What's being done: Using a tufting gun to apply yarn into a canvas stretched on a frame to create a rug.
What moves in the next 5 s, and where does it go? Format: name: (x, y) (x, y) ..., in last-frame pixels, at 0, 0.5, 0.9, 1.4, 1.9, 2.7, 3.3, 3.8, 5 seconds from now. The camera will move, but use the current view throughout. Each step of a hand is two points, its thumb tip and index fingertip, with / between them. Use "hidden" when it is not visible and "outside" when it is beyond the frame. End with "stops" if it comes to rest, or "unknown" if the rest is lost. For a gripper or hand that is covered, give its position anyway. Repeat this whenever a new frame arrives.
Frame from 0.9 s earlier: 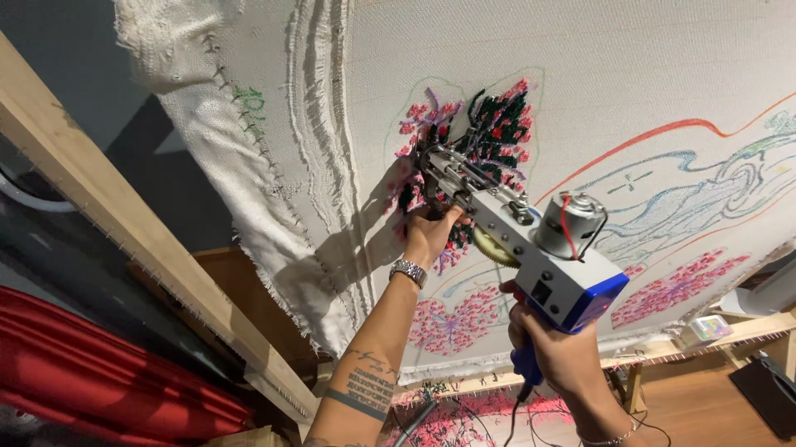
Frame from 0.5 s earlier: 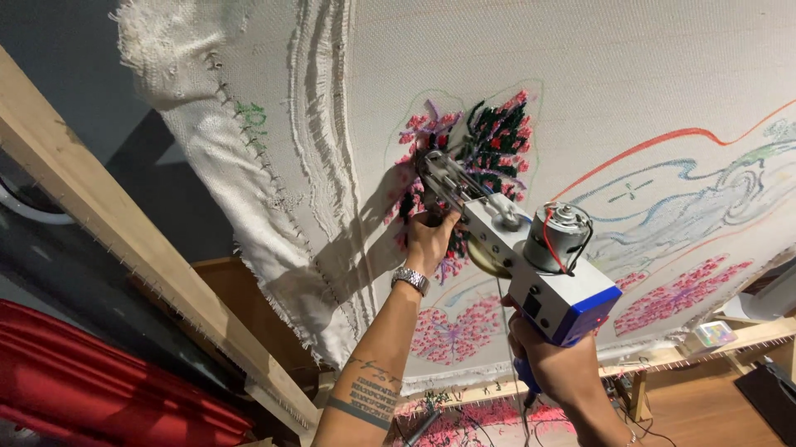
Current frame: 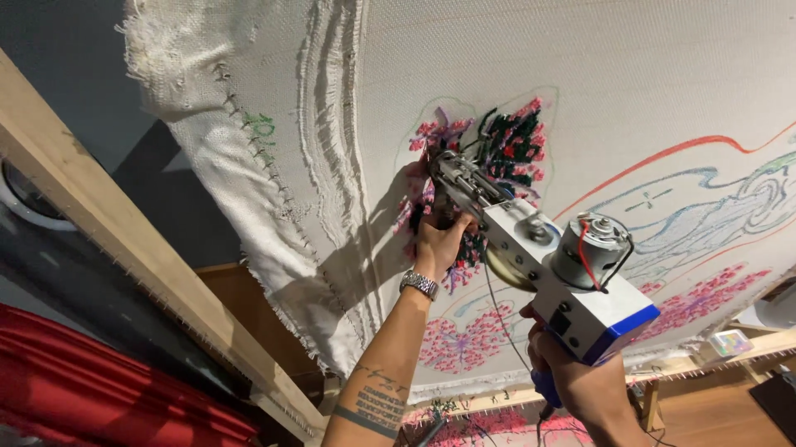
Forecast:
white and blue tufting gun: (542, 271) (606, 278) (639, 293) (616, 288) (586, 276) (523, 266) (530, 260) (541, 262) (631, 292)
left hand: (467, 213)/(470, 215) (508, 239)/(505, 233) (528, 252)/(527, 259) (518, 261)/(522, 267) (509, 255)/(506, 257) (448, 218)/(448, 224) (456, 204)/(455, 218) (462, 201)/(465, 209) (531, 266)/(534, 265)
right hand: (538, 337)/(530, 315) (604, 365)/(596, 319) (636, 387)/(620, 331) (626, 377)/(615, 338) (590, 361)/(578, 323) (518, 339)/(528, 307) (517, 326)/(514, 316) (534, 337)/(525, 312) (647, 389)/(625, 332)

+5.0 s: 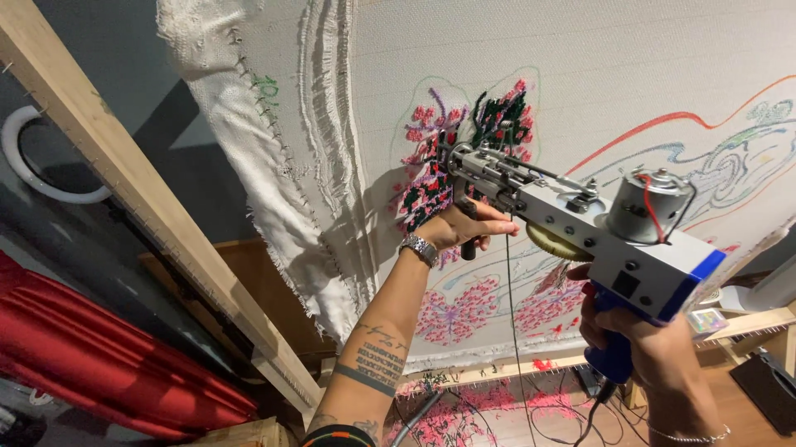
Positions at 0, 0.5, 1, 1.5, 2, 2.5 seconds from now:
white and blue tufting gun: (595, 243) (582, 239) (527, 232) (532, 233) (543, 236) (592, 234)
left hand: (510, 227)/(514, 228) (506, 225)/(509, 223) (472, 206)/(460, 217) (466, 195)/(459, 199) (471, 195)/(460, 201) (501, 213)/(510, 212)
right hand: (604, 321)/(588, 277) (588, 309)/(576, 274) (527, 288)/(524, 262) (529, 289)/(522, 270) (543, 296)/(533, 271) (600, 316)/(586, 272)

